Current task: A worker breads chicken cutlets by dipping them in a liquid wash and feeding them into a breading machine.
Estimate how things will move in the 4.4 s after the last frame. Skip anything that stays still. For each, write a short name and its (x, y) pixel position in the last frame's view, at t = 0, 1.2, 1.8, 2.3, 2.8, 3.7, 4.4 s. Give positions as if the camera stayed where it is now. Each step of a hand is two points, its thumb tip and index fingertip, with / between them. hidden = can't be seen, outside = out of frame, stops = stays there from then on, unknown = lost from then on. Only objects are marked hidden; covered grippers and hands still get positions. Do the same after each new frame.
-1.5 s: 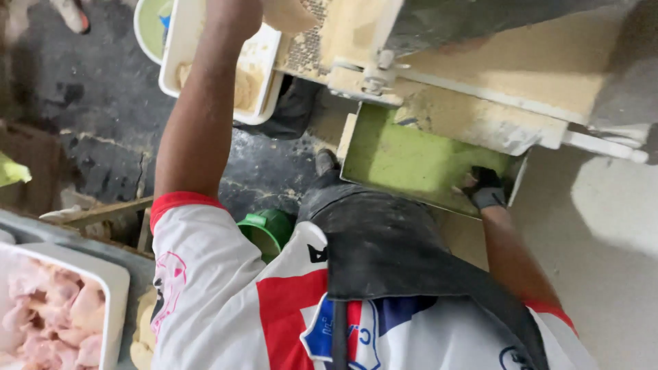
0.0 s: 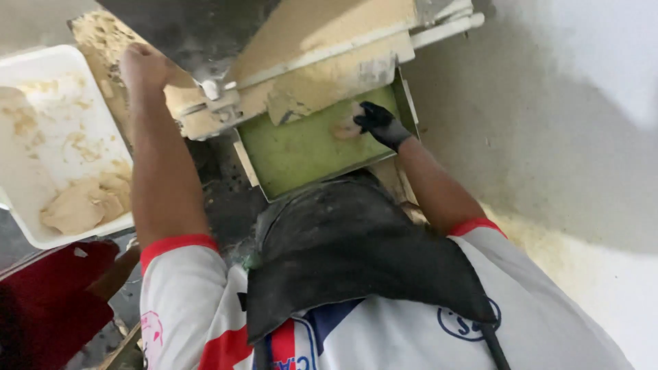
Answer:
breaded chicken cutlet: (177, 74) outside (248, 105) outside hidden hidden (97, 53)
chicken cutlet: (347, 123) (350, 117) (354, 116) (357, 113) (357, 87) (336, 91) (294, 6)
left hand: (152, 66)/(153, 61) (82, 53)/(71, 41) (261, 94)/(259, 76) (265, 16)/(254, 21) (264, 133)/(259, 133) (210, 145)/(206, 138) (160, 40)/(152, 58)
right hand: (356, 118)/(362, 102) (347, 120)/(345, 111) (350, 114)/(351, 108) (358, 100)/(355, 95) (368, 83)/(368, 79) (348, 81)/(351, 70) (303, 8)/outside

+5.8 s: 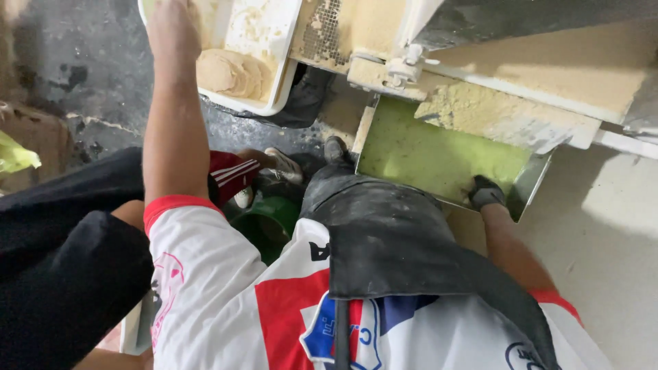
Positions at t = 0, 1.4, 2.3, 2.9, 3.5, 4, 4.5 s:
breaded chicken cutlet: (202, 18) (213, 58) stops
chicken cutlet: hidden (376, 33) outside (423, 123) (502, 13) hidden hidden
chicken cutlet: (466, 191) (467, 176) (462, 171) (465, 159) (477, 165) (497, 164) (545, 94)
left hand: (181, 30)/(188, 24) (347, 1)/outside outside (399, 97)/(414, 80) (471, 2)/outside (428, 109)/(433, 93) (374, 129)/(374, 119)
right hand: (470, 182)/(473, 174) (474, 186)/(480, 179) (454, 182)/(462, 169) (456, 167)/(463, 151) (472, 164)/(480, 159) (493, 156)/(495, 152) (572, 89)/(574, 82)

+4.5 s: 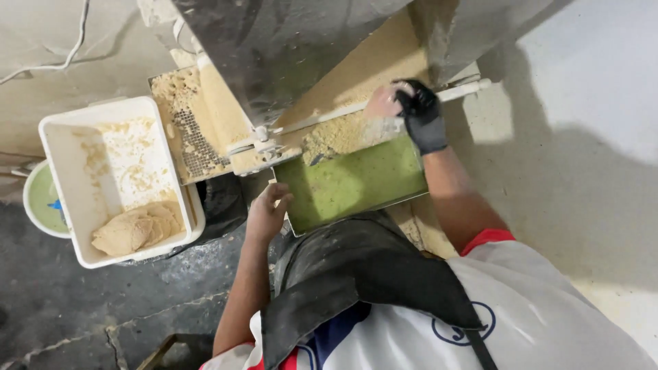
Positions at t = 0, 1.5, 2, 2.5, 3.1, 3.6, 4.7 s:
chicken cutlet: hidden (208, 92) (155, 124) (102, 157) (140, 193) stops
chicken cutlet: (382, 102) hidden hidden hidden (234, 108) (218, 91) (289, 179)
chicken cutlet: hidden (384, 184) (390, 175) (395, 186) (386, 180) (388, 169) (400, 164)
left hand: (290, 197)/(286, 190) (200, 89)/(196, 83) unknown
right hand: (395, 89)/(393, 85) (390, 198)/(382, 175) (389, 179)/(392, 167) (393, 188)/(390, 176) (389, 177)/(394, 179) (390, 174)/(390, 171) (399, 163)/(397, 158)

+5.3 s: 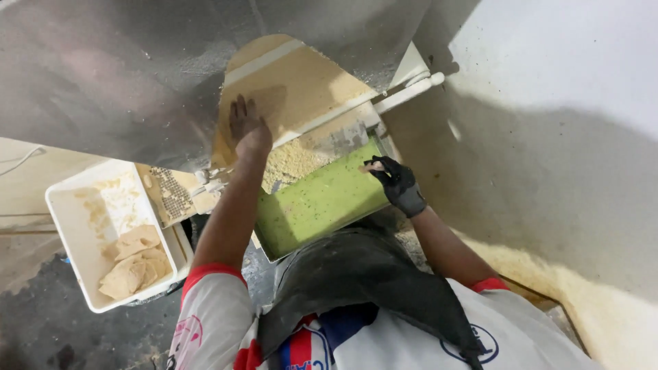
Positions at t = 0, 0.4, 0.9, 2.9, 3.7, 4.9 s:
chicken cutlet: (262, 105) hidden hidden (94, 214) (134, 236) (134, 236)
chicken cutlet: (370, 166) (334, 186) (290, 86) hidden (194, 146) (139, 171)
chicken cutlet: hidden hidden hidden hidden (307, 200) (340, 185)
left hand: (261, 122)/(248, 102) (281, 172)/(272, 154) (248, 238)/(243, 229) (58, 215)/(61, 211) (195, 145)/(192, 145) (106, 166)/(115, 170)
right hand: (366, 166)/(366, 158) (333, 169)/(333, 159) (276, 108)/(273, 103) (361, 205)/(364, 179) (334, 191)/(332, 198) (344, 182)/(344, 174)

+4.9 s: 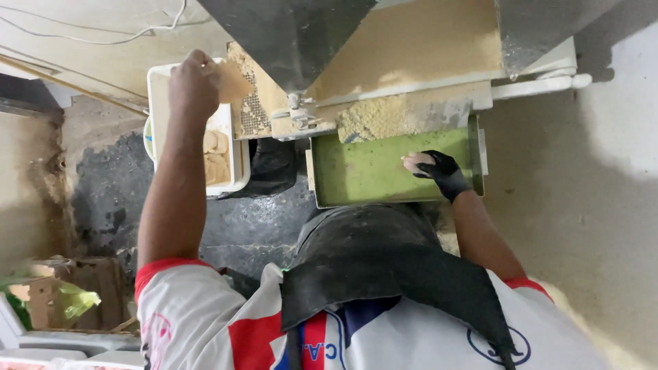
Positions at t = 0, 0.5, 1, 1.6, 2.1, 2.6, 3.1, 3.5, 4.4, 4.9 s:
chicken cutlet: (232, 82) (319, 149) (360, 52) hidden hidden (282, 80) (287, 81) (269, 67) (221, 118) (199, 142)
chicken cutlet: (415, 162) (426, 155) (434, 157) (441, 135) (390, 161) (416, 31) (376, 44) (376, 44) hidden hidden
raw chicken cutlet: hidden hidden hidden hidden hidden hidden hidden hidden (458, 171) (471, 155)
left hand: (207, 67)/(213, 73) (310, 142)/(311, 127) (339, 72)/(352, 52) (322, 160)/(320, 148) (309, 165)/(306, 156) (278, 76)/(270, 71) (286, 77)/(280, 73) (261, 65)/(261, 60) unknown
right hand: (414, 163)/(415, 154) (415, 158)/(422, 154) (419, 156)/(429, 146) (417, 138)/(429, 132) (397, 162)/(399, 161) (445, 30)/(446, 12) (395, 171)/(406, 148) (425, 176)/(430, 168) (448, 164)/(441, 159) (448, 153)/(446, 147)

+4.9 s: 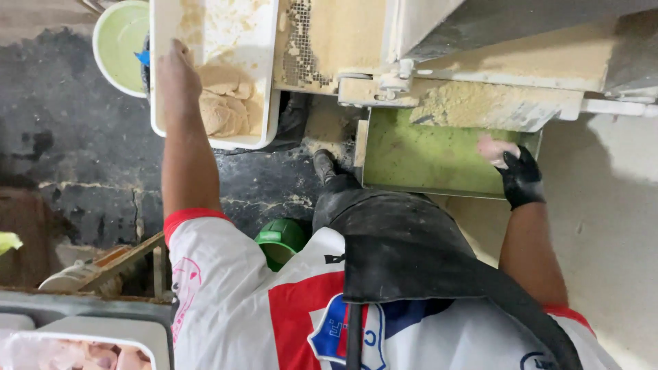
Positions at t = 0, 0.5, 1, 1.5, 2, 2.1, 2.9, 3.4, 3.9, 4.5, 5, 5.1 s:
chicken cutlet: hidden (359, 4) (361, 5) outside (408, 143) (438, 130) (471, 22) hidden hidden (353, 13) (344, 6) outside
raw chicken cutlet: (496, 150) (490, 143) (516, 165) (539, 174) (549, 174) (550, 177) (559, 186) outside (562, 44) (562, 44) hidden hidden
left hand: (177, 67)/(188, 53) (361, 3)/outside (353, 5)/(348, 8) outside (355, 119)/(354, 108) (394, 109)/(392, 95) (455, 73)/(456, 38) (362, 155)/(354, 142) (345, 151)/(338, 137) (345, 18)/(333, 9) (338, 1)/outside outside
right hand: (504, 151)/(501, 145) (494, 148)/(500, 145) (491, 152)/(489, 148) (496, 152)/(492, 146) (488, 159)/(484, 153) (489, 162)/(484, 157) (493, 156)/(491, 150) (582, 35)/(583, 18) (412, 157)/(421, 132) (453, 160)/(449, 143) (450, 169)/(450, 153) (451, 165)/(451, 150)

